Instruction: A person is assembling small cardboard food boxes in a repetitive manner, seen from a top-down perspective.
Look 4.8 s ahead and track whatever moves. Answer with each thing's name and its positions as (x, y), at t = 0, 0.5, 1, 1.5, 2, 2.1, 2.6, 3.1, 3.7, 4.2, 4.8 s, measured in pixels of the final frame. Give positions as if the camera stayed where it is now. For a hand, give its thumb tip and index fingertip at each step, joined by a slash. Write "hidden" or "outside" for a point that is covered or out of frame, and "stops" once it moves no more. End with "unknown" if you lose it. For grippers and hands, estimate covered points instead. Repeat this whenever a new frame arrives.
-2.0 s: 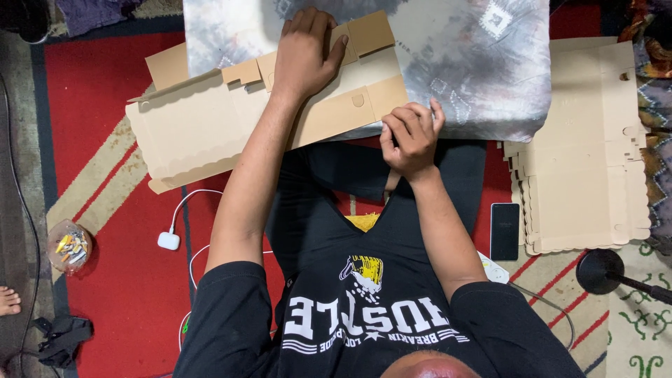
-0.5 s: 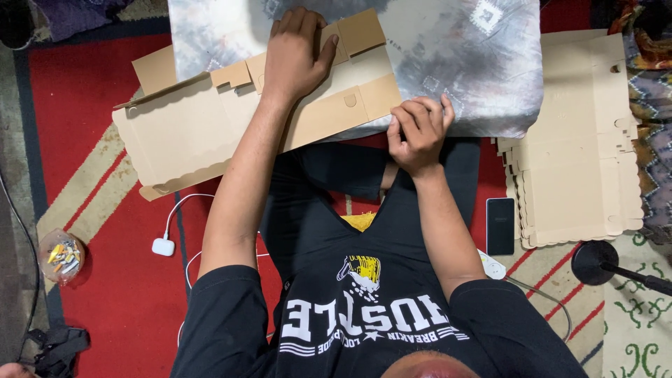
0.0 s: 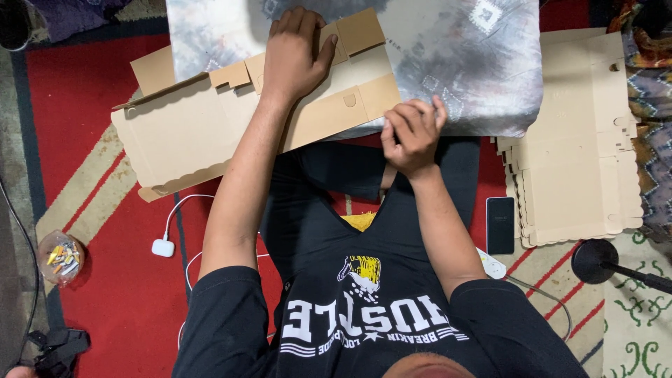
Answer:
right hand: (387, 119)/(386, 116) (377, 123)/(375, 121) (374, 123)/(372, 125) (374, 122)/(375, 123) (386, 117)/(387, 116) (396, 114)/(395, 116) (389, 117)/(389, 118) (383, 120)/(382, 119) (376, 123)/(374, 125) (381, 120)/(381, 121) (390, 118)/(388, 117)

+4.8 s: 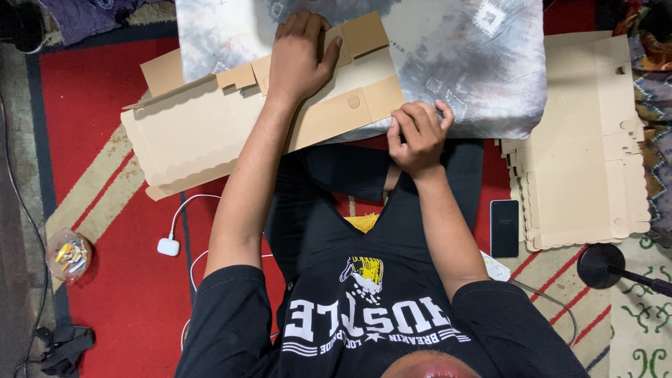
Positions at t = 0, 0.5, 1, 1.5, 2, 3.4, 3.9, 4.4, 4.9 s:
left hand: (336, 40)/(324, 32) (336, 41)/(323, 33) (336, 40)/(323, 32) (334, 37)/(322, 30) (332, 36)/(326, 29) (369, 30)/(353, 41) (374, 35)/(353, 41) (373, 35)/(352, 44) (352, 43)/(355, 43)
right hand: (395, 119)/(394, 118) (396, 119)/(394, 119) (391, 120)/(389, 121) (401, 115)/(398, 119) (397, 24)/outside (386, 17)/(405, 43) (381, 24)/(394, 38) (379, 24)/(394, 40) (376, 28)/(388, 39)

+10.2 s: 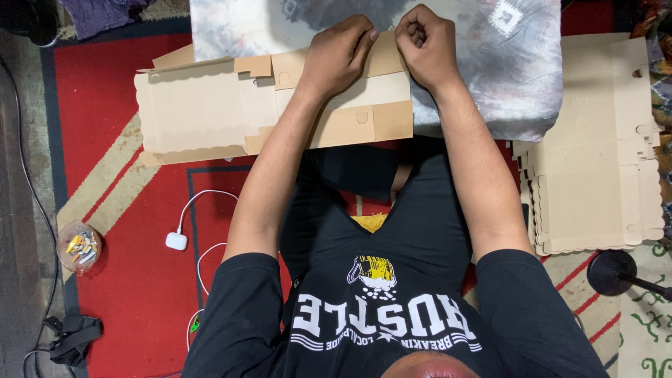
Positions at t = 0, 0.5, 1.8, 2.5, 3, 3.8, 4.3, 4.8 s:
right hand: (401, 29)/(399, 35) (404, 27)/(403, 34) (389, 25)/(412, 52) (389, 28)/(410, 55) (388, 31)/(401, 51) (389, 28)/(402, 49) (387, 33)/(391, 37) (395, 31)/(394, 40)

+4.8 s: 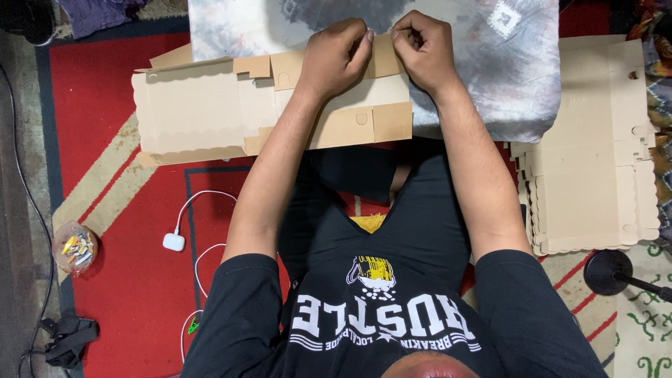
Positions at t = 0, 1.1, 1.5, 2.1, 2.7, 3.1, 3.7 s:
left hand: (369, 35)/(356, 47) (374, 38)/(358, 47) (369, 38)/(356, 47) (373, 37)/(356, 46) (379, 38)/(362, 44) (379, 39)/(375, 35) (377, 37)/(366, 41)

